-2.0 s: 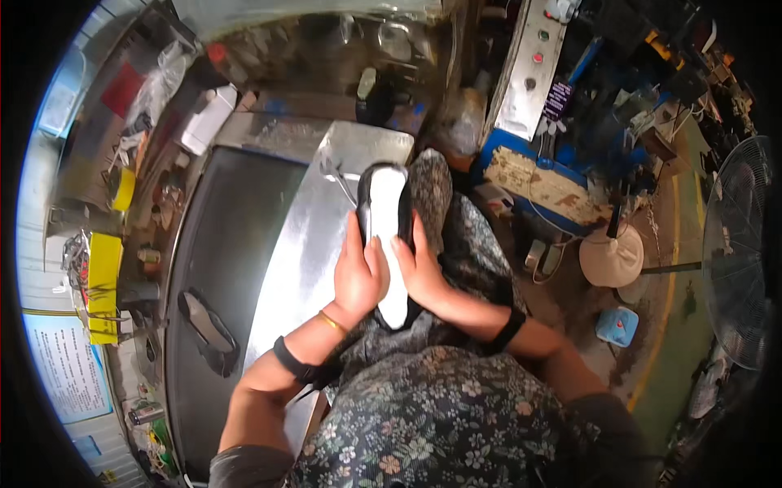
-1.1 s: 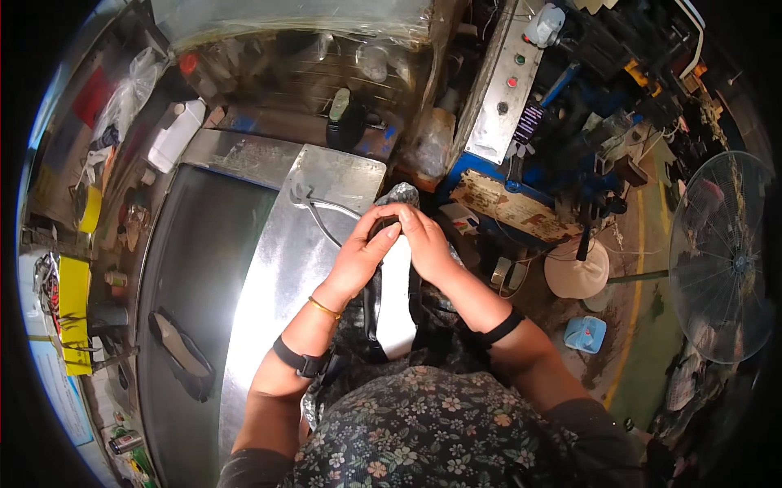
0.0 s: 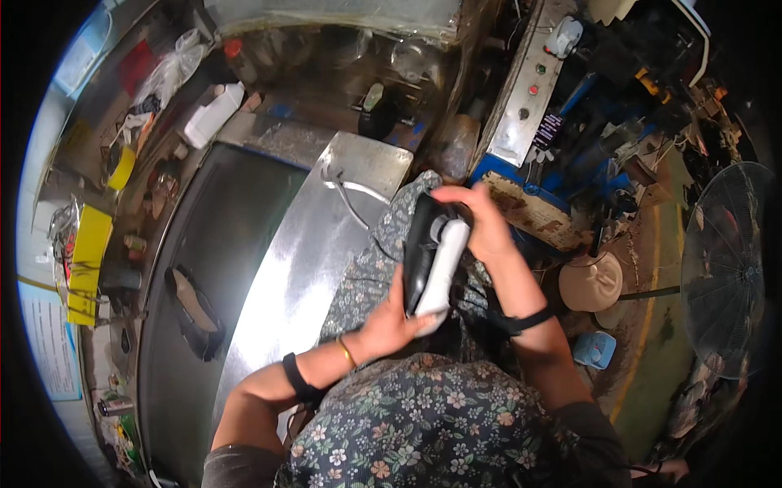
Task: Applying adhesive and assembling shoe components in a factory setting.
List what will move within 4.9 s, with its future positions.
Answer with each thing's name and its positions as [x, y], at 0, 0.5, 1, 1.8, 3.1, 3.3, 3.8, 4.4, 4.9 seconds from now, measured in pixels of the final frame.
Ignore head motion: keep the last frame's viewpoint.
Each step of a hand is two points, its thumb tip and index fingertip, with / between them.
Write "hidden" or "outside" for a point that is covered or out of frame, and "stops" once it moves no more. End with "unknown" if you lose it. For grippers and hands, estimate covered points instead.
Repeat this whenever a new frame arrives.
black shoe with white insole: [435, 259] [456, 304] [371, 110] stops
black shoe with white insole: [194, 312] [194, 312] [194, 312] [226, 273] [433, 275] [433, 270] [408, 266] [425, 268] [379, 247]
left hand: [432, 318]/[397, 266] [360, 297]/[361, 280] [230, 312]/[210, 300] [209, 306]/[218, 281] [428, 199]/[415, 182] [435, 240]/[400, 191] [403, 219]/[386, 195] [396, 209]/[400, 196] [367, 241]/[345, 221]
right hand: [482, 183]/[441, 198] [526, 280]/[502, 278] [355, 131]/[356, 122] [431, 234]/[424, 223] [450, 248]/[443, 211] [460, 251]/[456, 228] [433, 237]/[419, 237] [437, 264]/[437, 240] [386, 251]/[412, 225]

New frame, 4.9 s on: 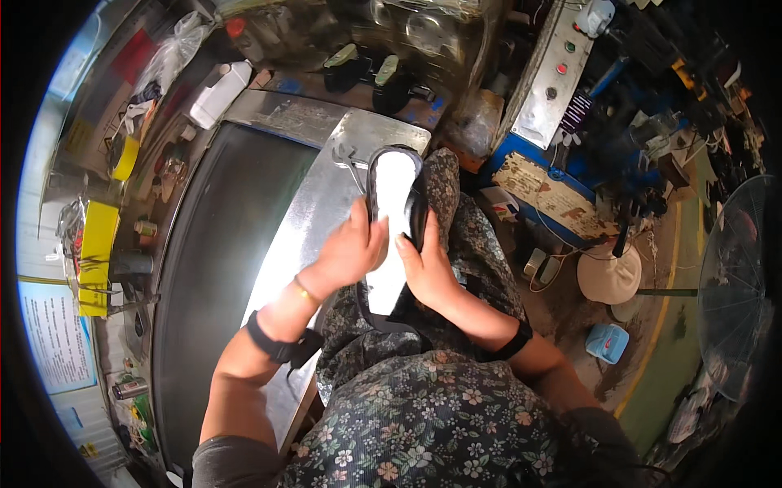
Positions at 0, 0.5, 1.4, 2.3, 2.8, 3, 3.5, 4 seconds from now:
black shoe with white insole: [393, 234] [404, 239] [405, 244] [407, 250] [419, 248] [421, 247] [413, 251] [407, 251]
left hand: [382, 226]/[358, 204] [384, 282]/[367, 247] [401, 198]/[387, 201] [383, 149]/[421, 165] [422, 182]/[430, 172] [425, 188]/[431, 173] [410, 184]/[419, 169] [410, 195]/[411, 165]
right hand: [401, 240]/[431, 210] [418, 243]/[437, 209] [413, 247]/[448, 219] [422, 263]/[444, 232] [433, 173]/[412, 168] [433, 175]/[413, 174] [424, 173]/[408, 170] [418, 189]/[408, 163]

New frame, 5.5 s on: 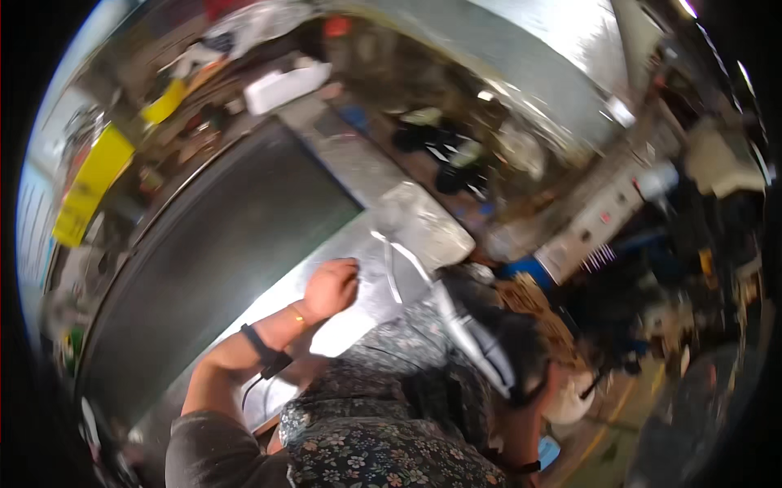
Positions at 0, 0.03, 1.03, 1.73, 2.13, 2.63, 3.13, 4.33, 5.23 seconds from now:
black shoe with white insole: [489, 335] [494, 316] hidden hidden hidden hidden hidden hidden hidden
gray-brown stretchy toy figure: hidden hidden hidden hidden hidden hidden hidden [145, 95] [136, 70]
left hand: [352, 286]/[355, 276] [350, 285]/[354, 276] [369, 288]/[373, 273] [367, 281]/[370, 268] [343, 265]/[347, 251] [159, 68]/[156, 68] [156, 59]/[168, 66] [158, 91]/[153, 92] [145, 73]/[133, 76]
right hand: [545, 369]/[531, 354] [555, 348]/[539, 332] [457, 319]/[458, 300] [433, 340]/[431, 317] [430, 342]/[432, 322] [411, 327]/[413, 317] [405, 325]/[405, 317] [405, 325]/[405, 316] [402, 320]/[401, 312]

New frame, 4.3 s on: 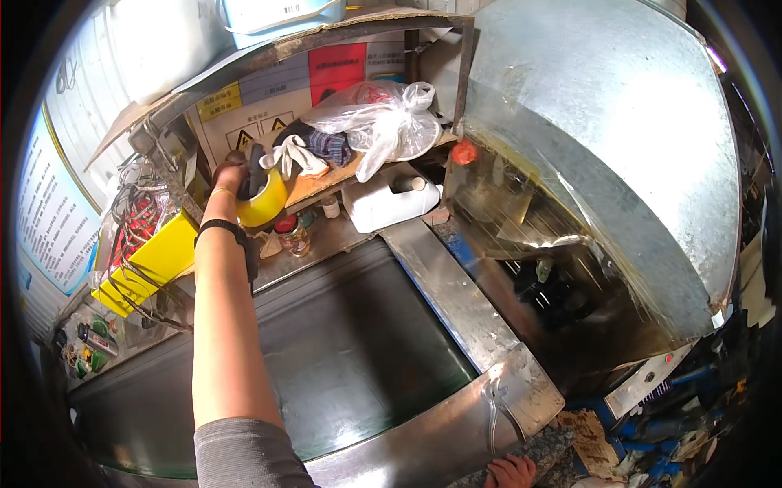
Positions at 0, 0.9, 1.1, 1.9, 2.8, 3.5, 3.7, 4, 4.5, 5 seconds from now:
gray-brown stretchy toy figure: [235, 162] [230, 144] [306, 270] outside outside outside outside outside [480, 484] outside
left hand: [251, 164]/[245, 162] [242, 154]/[225, 150] [319, 293]/[303, 275] outside outside outside outside/[512, 487] outside/[507, 482] [442, 482]/[443, 474] outside
right hand: [496, 473]/[497, 466] [492, 467]/[494, 461] [498, 465]/[499, 461] outside/[562, 471] outside outside outside outside [548, 478]/[537, 485] outside

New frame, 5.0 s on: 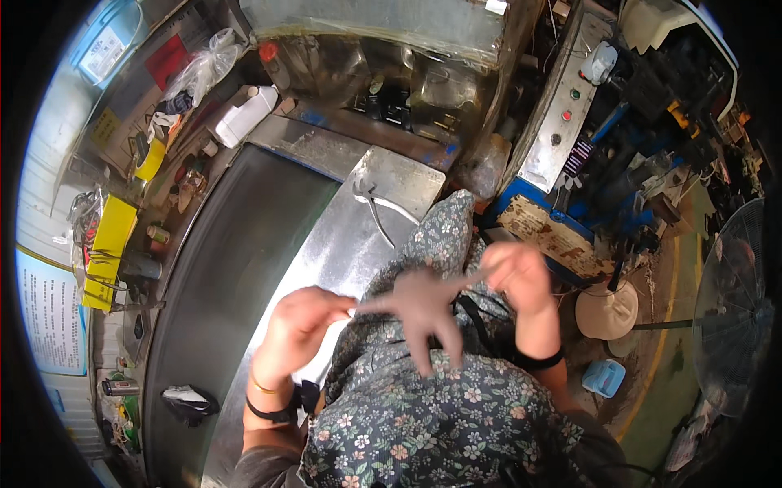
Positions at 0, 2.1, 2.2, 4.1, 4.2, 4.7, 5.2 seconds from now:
gray-brown stretchy toy figure: [423, 310] [498, 204] [498, 204] [433, 266] [435, 273] [426, 289] [421, 276]
left hand: [342, 308]/[347, 298] [357, 211]/[355, 199] [358, 212]/[356, 200] [410, 262]/[412, 253] [409, 264]/[411, 256] [420, 317]/[404, 310] [406, 300]/[410, 298]
right hand: [492, 252]/[495, 272] [612, 175]/[596, 200] [610, 176]/[595, 201] [462, 257]/[464, 269] [454, 259]/[458, 272] [433, 319]/[429, 313] [434, 300]/[438, 298]

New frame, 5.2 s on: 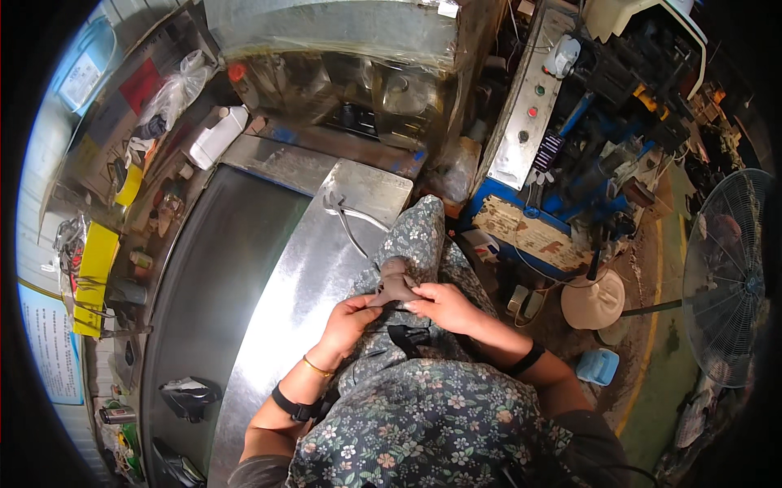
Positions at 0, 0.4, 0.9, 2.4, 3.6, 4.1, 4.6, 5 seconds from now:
gray-brown stretchy toy figure: [395, 282] [401, 253] [402, 108] [397, 267] [419, 298] [404, 303] [427, 301] [458, 282]
left hand: [381, 307]/[386, 304] [308, 268]/[308, 264] [321, 169]/[317, 171] [383, 261]/[390, 239] [428, 321]/[416, 268] [387, 300]/[411, 270] [425, 307]/[418, 293] [453, 306]/[447, 261]
right hand: [409, 304]/[414, 302] [475, 243]/[481, 232] [522, 111]/[516, 125] [404, 254]/[396, 257] [415, 289]/[427, 287] [414, 304]/[411, 270] [439, 299]/[441, 282] [455, 284]/[461, 266]

